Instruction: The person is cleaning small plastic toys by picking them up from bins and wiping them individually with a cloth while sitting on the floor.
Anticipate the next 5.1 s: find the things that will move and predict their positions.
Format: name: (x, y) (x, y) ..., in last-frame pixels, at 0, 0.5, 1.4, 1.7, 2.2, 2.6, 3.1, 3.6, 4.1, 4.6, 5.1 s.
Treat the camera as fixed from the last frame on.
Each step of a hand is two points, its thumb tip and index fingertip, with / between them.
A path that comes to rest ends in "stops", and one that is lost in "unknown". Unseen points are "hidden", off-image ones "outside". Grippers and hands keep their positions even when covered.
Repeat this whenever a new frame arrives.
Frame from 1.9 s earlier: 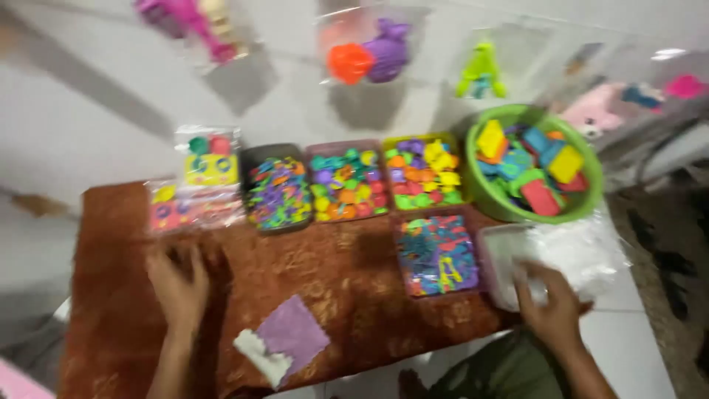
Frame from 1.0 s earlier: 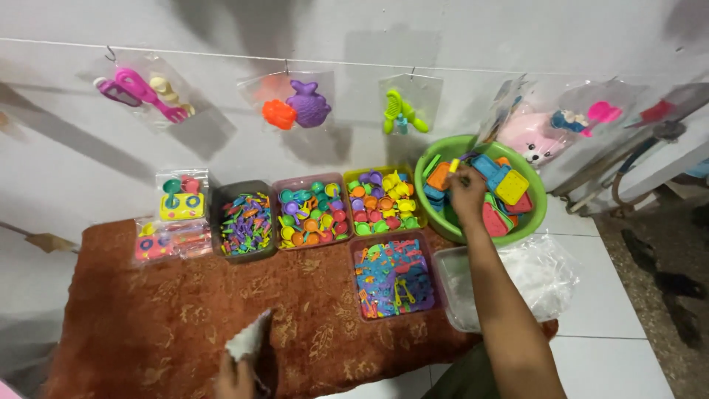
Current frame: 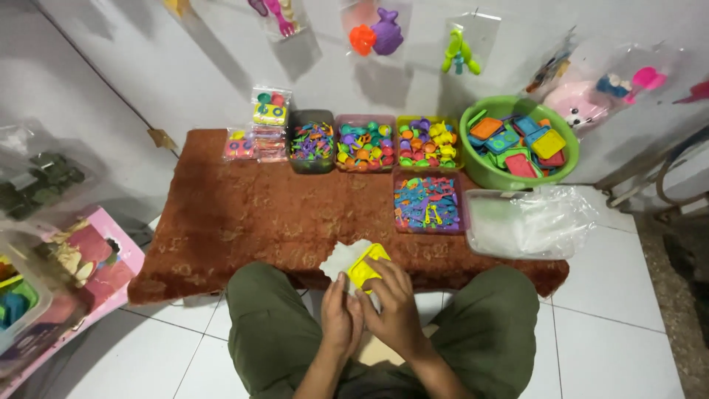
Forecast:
white and purple cloth: (348, 264) (364, 294) (370, 308) (354, 304) (346, 299) (352, 295) (339, 300) (333, 303) (333, 308) (335, 310) (321, 329)
yellow toy stove: (369, 267) (371, 293) (352, 296) (356, 307) (363, 324) (357, 326) (346, 326) (351, 331) (353, 330) (352, 329) (341, 291)
left hand: (341, 282)/(352, 279) (352, 289)/(358, 285) (353, 301)/(352, 284) (343, 298)/(349, 284) (353, 321)/(357, 306) (348, 307)/(359, 309) (339, 302)/(357, 303) (339, 304)/(354, 305) (308, 327)/(319, 326) (305, 340)/(314, 336) (309, 350)/(314, 344)
right hand: (360, 295)/(366, 292) (420, 299)/(370, 283) (365, 308)/(364, 298) (369, 294)/(381, 277) (347, 342)/(351, 290) (359, 323)/(355, 292) (360, 326)/(349, 301) (352, 322)/(338, 301) (359, 328)/(344, 308) (360, 317)/(347, 314) (349, 347)/(333, 328)

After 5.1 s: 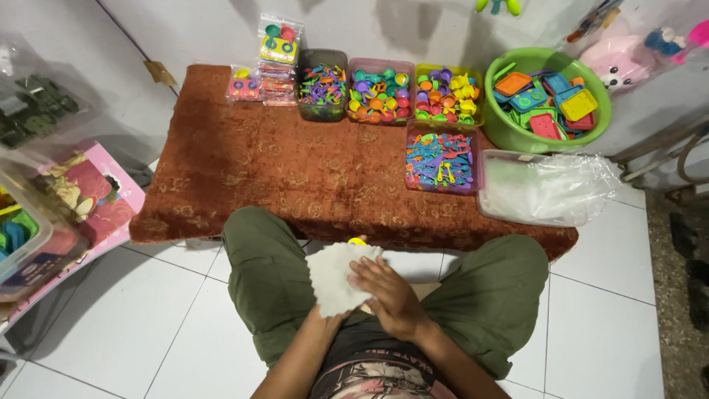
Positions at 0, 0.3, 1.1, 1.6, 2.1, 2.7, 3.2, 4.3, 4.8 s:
white and purple cloth: (341, 277) (353, 268) (361, 259) (370, 256) (380, 252) (378, 255) (361, 258) (363, 260) (355, 263)
yellow toy stove: (356, 244) (362, 253) (378, 280) (373, 276) (373, 263) (374, 279) (367, 287) (357, 277) (361, 282)
left hand: (321, 299)/(325, 293) (321, 307)/(324, 300) (366, 268)/(362, 259) (378, 272)/(374, 254) (379, 271)/(371, 243) (364, 260)/(376, 252) (349, 266)/(366, 268) (339, 256)/(363, 257) (344, 263)/(361, 257)
right hand: (365, 297)/(349, 278) (362, 279)/(347, 256) (381, 258)/(370, 231) (388, 272)/(378, 234) (394, 266)/(380, 232) (392, 264)/(376, 238) (377, 287)/(359, 248) (386, 288)/(364, 250) (370, 290)/(349, 260)

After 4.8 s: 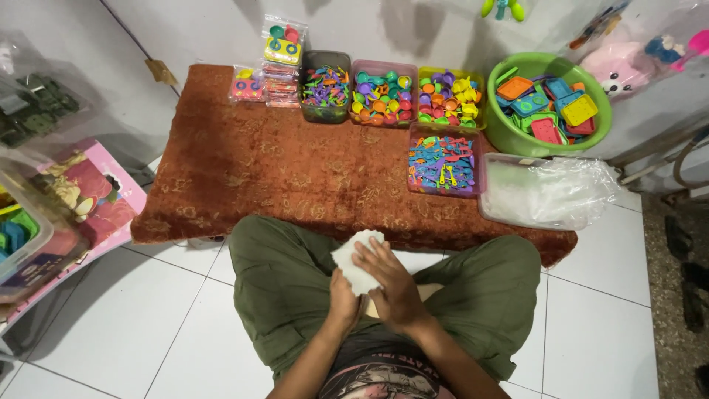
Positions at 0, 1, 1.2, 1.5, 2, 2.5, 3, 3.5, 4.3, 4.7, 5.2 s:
white and purple cloth: (359, 262) (360, 259) (356, 268) (373, 262) (379, 256) (381, 253) (381, 258) (363, 274) (371, 258) (369, 262) (362, 273)
yellow toy stove: (363, 280) (370, 289) (373, 288) (377, 287) (371, 274) (368, 258) (379, 272) (367, 273) (351, 274) stops
left hand: (346, 262)/(362, 255) (347, 265)/(369, 256) (353, 266)/(365, 257) (368, 272)/(367, 251) (383, 284)/(377, 249) (384, 281)/(378, 250) (383, 279)/(374, 249) (349, 278)/(356, 262) (344, 273)/(362, 255) (344, 265)/(369, 252) (346, 269)/(360, 272)
right hand: (373, 288)/(352, 258) (382, 287)/(358, 250) (374, 296)/(352, 262) (391, 282)/(375, 249) (393, 275)/(383, 243) (392, 274)/(387, 239) (391, 274)/(380, 244) (382, 301)/(357, 264) (387, 287)/(368, 248) (381, 292)/(365, 250) (380, 291)/(358, 265)

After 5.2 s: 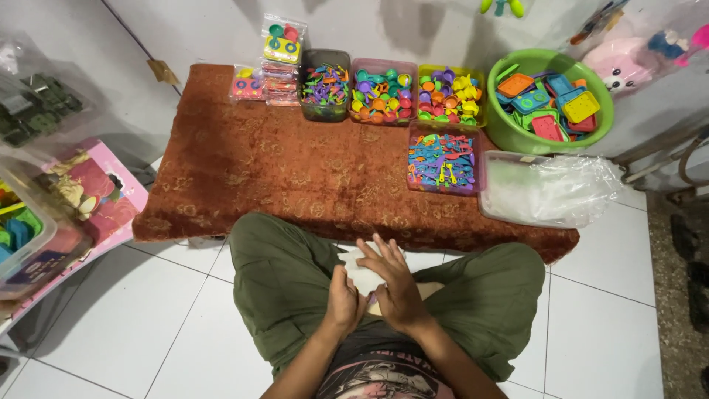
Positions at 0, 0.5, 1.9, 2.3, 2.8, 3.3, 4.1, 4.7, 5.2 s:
white and purple cloth: (361, 272) (367, 265) (367, 258) (365, 258) (387, 250) (377, 256) (360, 271) (358, 262) (356, 266)
yellow toy stove: (349, 270) (346, 269) (351, 272) (350, 274) (362, 267) (362, 272) (348, 266) (338, 262) (331, 262)
left hand: (346, 268)/(360, 271) (333, 261)/(354, 255) (338, 270)/(355, 251) (337, 269)/(354, 261) (349, 266)/(370, 242) (346, 269)/(368, 254) (342, 263)/(361, 242) (322, 260)/(345, 247) (320, 262)/(342, 238)
right hand: (379, 290)/(357, 264) (385, 293)/(366, 265) (384, 282)/(368, 245) (383, 284)/(368, 249) (393, 275)/(381, 256) (393, 269)/(380, 255) (370, 288)/(355, 269) (375, 287)/(358, 258) (369, 296)/(349, 267)

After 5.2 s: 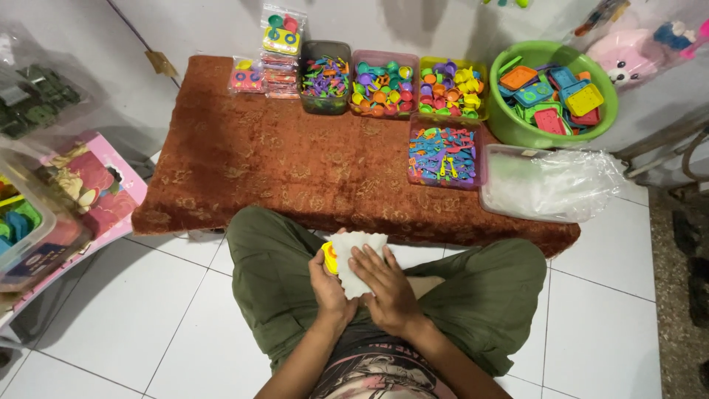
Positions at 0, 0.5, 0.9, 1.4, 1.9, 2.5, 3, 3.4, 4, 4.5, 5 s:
white and purple cloth: (357, 262) (370, 252) (372, 256) (364, 259) (373, 261) (361, 249) (371, 247) (380, 243) (382, 254) (384, 243) (376, 242)
yellow toy stove: (331, 257) (353, 261) (347, 256) (348, 266) (359, 264) (351, 269) (360, 271) (378, 262) (375, 265) (382, 260) (372, 273)
left hand: (320, 257)/(342, 233) (340, 261)/(358, 234) (332, 259)/(349, 230) (342, 268)/(351, 256) (356, 274)/(368, 245) (349, 268)/(360, 261) (363, 271)/(371, 247) (383, 277)/(382, 247) (382, 284)/(371, 237) (387, 281)/(381, 242) (370, 273)/(378, 251)
right hand: (369, 291)/(349, 262) (380, 270)/(369, 235) (382, 281)/(370, 242) (378, 275)/(362, 249) (380, 276)/(378, 244) (370, 278)/(354, 258) (374, 280)/(362, 259) (394, 262)/(386, 238) (397, 263)/(384, 242) (399, 258)/(386, 234) (380, 270)/(369, 245)

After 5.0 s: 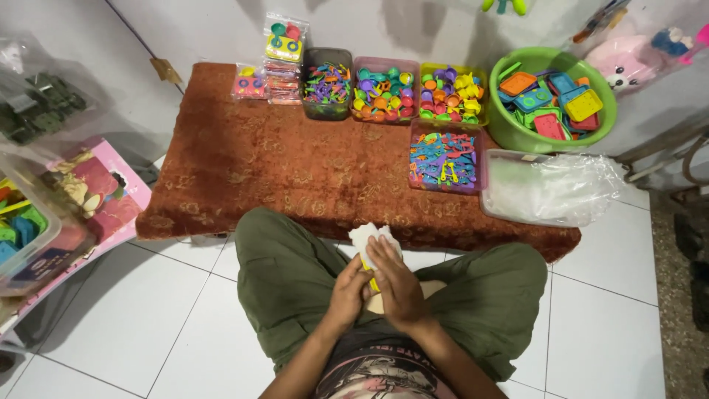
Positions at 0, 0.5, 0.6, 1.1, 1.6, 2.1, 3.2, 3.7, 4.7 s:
white and purple cloth: (373, 245) (375, 245) (374, 246) (378, 253) (371, 254) (376, 246) (367, 256) (374, 268) (372, 280)
yellow toy stove: (370, 276) (373, 269) (372, 269) (370, 266) (363, 282) (369, 266) (354, 253) (360, 256) (349, 254)
left hand: (368, 276)/(375, 254) (367, 276)/(376, 253) (364, 275)/(375, 254) (366, 267)/(372, 249) (353, 269)/(362, 267) (359, 263)/(369, 243) (345, 252)/(355, 231) (347, 246)/(352, 232) (344, 259)/(337, 232)
right hand: (377, 273)/(366, 247) (385, 265)/(374, 249) (386, 263)/(373, 250) (399, 261)/(378, 256) (374, 282)/(362, 271) (385, 264)/(380, 238) (375, 281)/(364, 262) (386, 267)/(376, 246) (392, 268)/(383, 250)

